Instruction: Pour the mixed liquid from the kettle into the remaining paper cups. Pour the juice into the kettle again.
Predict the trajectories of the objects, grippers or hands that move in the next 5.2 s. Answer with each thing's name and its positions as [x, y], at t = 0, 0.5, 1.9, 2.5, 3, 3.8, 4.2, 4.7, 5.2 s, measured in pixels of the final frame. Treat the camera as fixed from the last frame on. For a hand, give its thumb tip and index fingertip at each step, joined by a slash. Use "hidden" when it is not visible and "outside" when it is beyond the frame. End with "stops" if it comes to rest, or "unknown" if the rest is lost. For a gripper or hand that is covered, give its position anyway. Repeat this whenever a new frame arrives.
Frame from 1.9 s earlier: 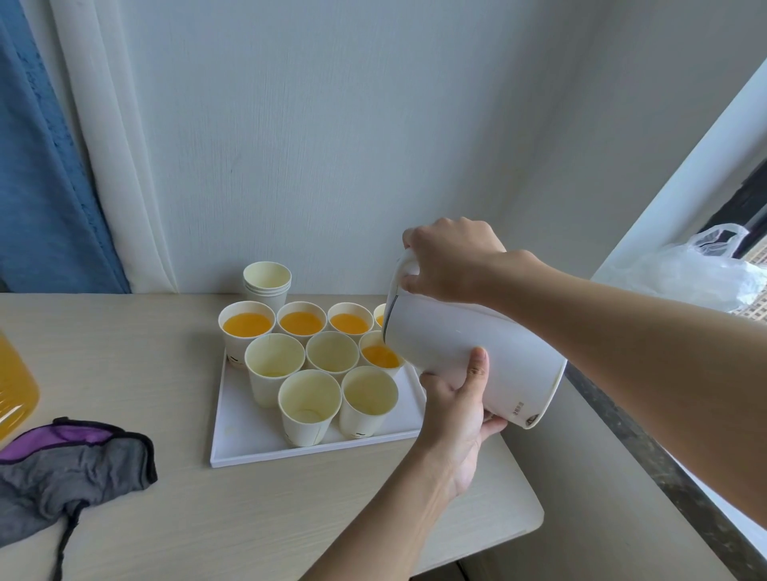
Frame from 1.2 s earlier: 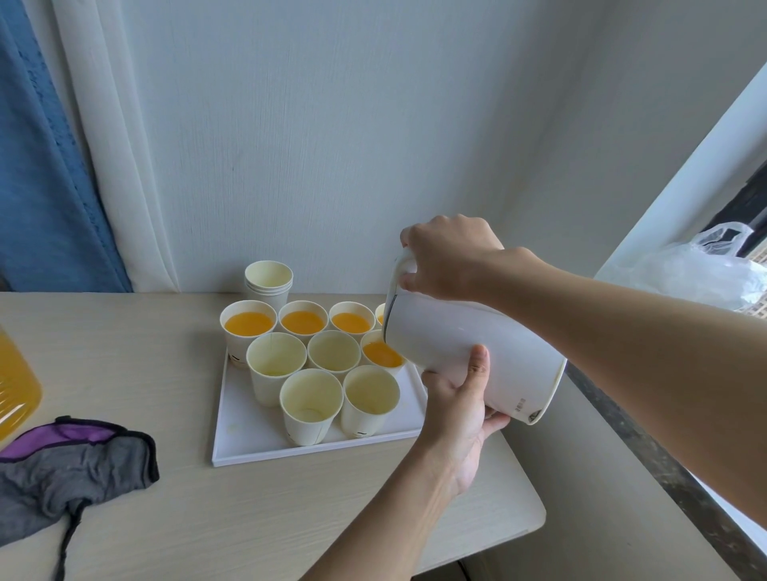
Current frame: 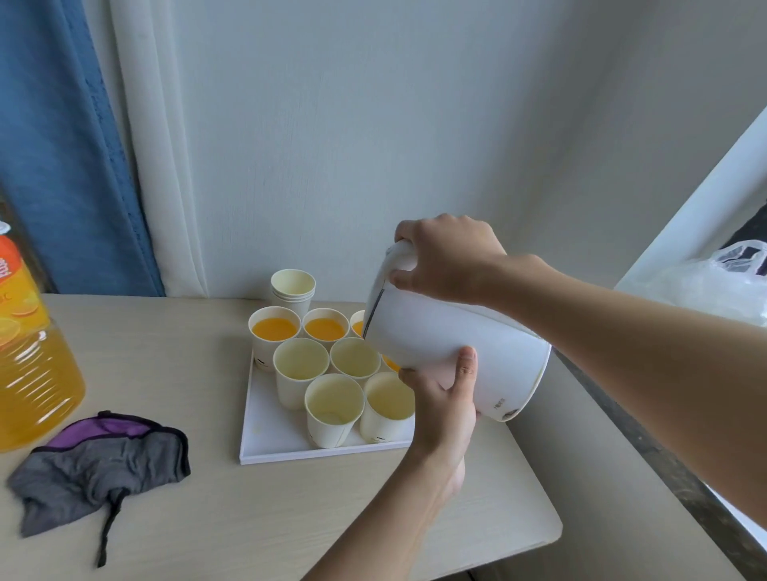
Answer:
white electric kettle: [455, 340] [432, 333] [431, 383] [90, 544] [34, 532] [111, 492] [117, 501] [112, 510] [101, 516]
large orange juice bottle: [29, 353] [29, 353] [29, 353] [29, 353] [29, 353] [29, 353] [29, 353] [29, 353] outside
left hand: [468, 348]/[438, 349] [449, 337]/[421, 340] [395, 377]/[382, 364] outside/[37, 449] outside [129, 488]/[7, 387] [151, 501]/[36, 392] [162, 501]/outside outside
right hand: [389, 265]/[399, 239] [353, 268]/[361, 241] [434, 279]/[459, 259] [160, 424]/[185, 428] [120, 440]/[148, 424] [188, 436]/[159, 360] [171, 430]/[119, 383] [170, 426]/[161, 368] [39, 329]/[23, 216]

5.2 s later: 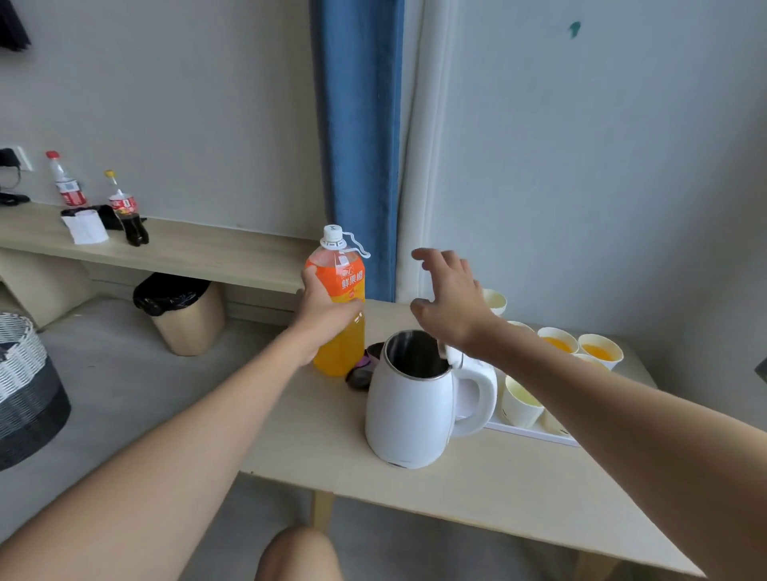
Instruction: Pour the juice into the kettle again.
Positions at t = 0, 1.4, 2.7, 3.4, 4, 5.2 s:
large orange juice bottle: [337, 305] [331, 394] [333, 392] [332, 391] [334, 390] [333, 384]
white bottle cap: [333, 232] hidden hidden hidden hidden [324, 279]
left hand: [361, 305]/[318, 266] [359, 356]/[339, 324] [357, 357]/[342, 314] [357, 359]/[343, 310] [357, 358]/[342, 307] [353, 398]/[304, 329]
right hand: [420, 303]/[413, 253] [295, 287]/[330, 302] [308, 298]/[326, 295] [326, 301]/[313, 292] [317, 307]/[313, 297] [343, 288]/[311, 274]

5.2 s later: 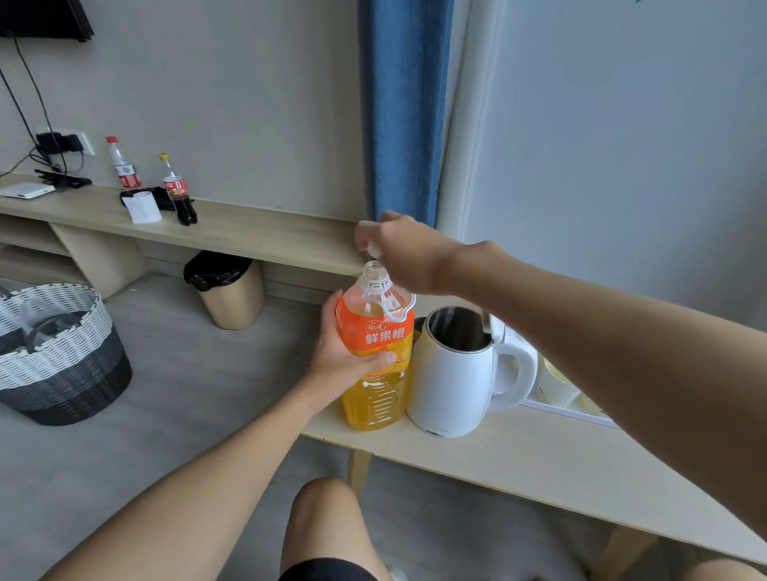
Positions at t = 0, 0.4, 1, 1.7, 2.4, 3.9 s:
large orange juice bottle: [375, 352] [375, 352] [372, 346] [369, 359] [333, 372] [330, 350]
white bottle cap: [374, 249] [431, 334] [493, 430] [497, 434] [503, 439] [503, 439]
left hand: [398, 363]/[351, 299] [402, 362]/[356, 318] [393, 378]/[351, 324] [386, 390]/[346, 329] [349, 393]/[348, 304] [333, 379]/[367, 286]
right hand: [391, 259]/[362, 245] [420, 338]/[427, 326] [489, 434]/[503, 428] [359, 347]/[405, 290] [364, 318]/[412, 319] [382, 312]/[408, 336]

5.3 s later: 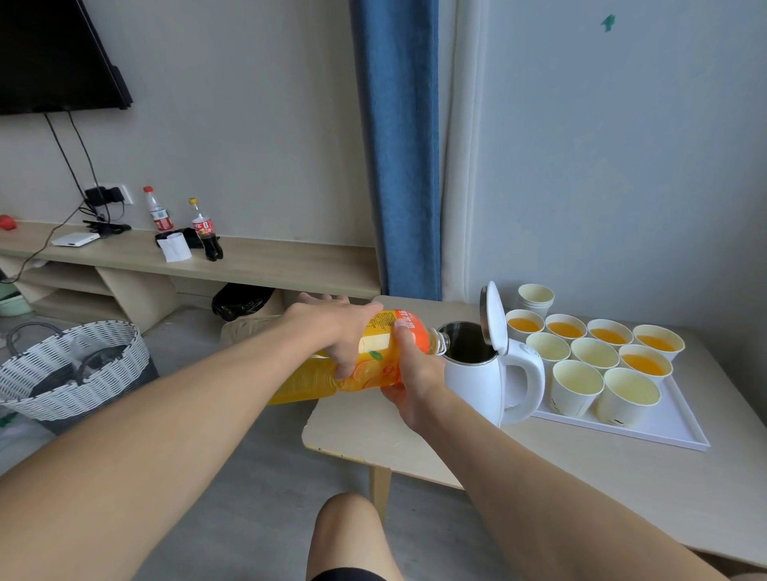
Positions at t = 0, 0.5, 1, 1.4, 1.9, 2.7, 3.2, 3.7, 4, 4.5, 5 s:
large orange juice bottle: [332, 355] [331, 355] [330, 353] [330, 350] [331, 349] [332, 341] [333, 337] [333, 336] stops
left hand: [340, 384]/[376, 307] [339, 384]/[375, 307] [338, 384]/[375, 310] [337, 381]/[376, 310] [337, 378]/[378, 304] [338, 371]/[380, 300] [339, 367]/[381, 298] [339, 365]/[382, 299] [338, 364]/[382, 298] stops

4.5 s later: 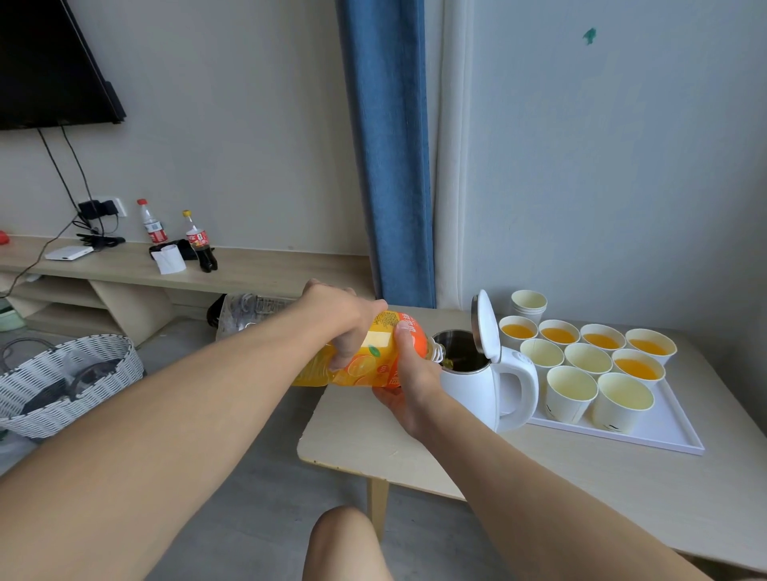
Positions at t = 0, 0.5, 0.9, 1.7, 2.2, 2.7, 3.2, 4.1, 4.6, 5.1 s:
large orange juice bottle: [327, 344] [327, 341] [330, 338] [332, 333] [333, 330] [334, 328] [336, 326] stops
left hand: [333, 374]/[375, 309] [334, 371]/[378, 305] [334, 368]/[379, 304] [335, 363]/[379, 304] [334, 361]/[382, 301] [335, 358]/[383, 300] stops

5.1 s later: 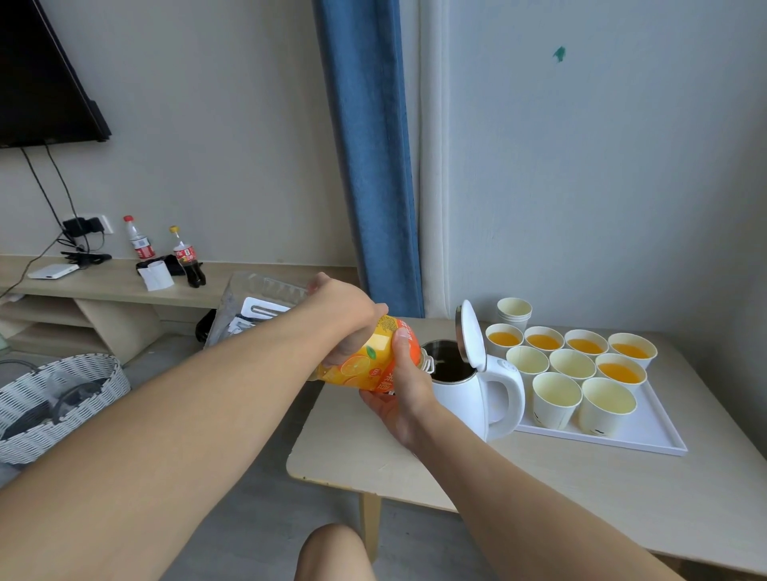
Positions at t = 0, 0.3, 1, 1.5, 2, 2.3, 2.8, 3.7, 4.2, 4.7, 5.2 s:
left hand: [322, 368]/[372, 311] [322, 368]/[370, 312] [323, 366]/[372, 309] [322, 365]/[374, 310] [326, 365]/[375, 309] [328, 363]/[373, 310] [331, 359]/[374, 309] stops

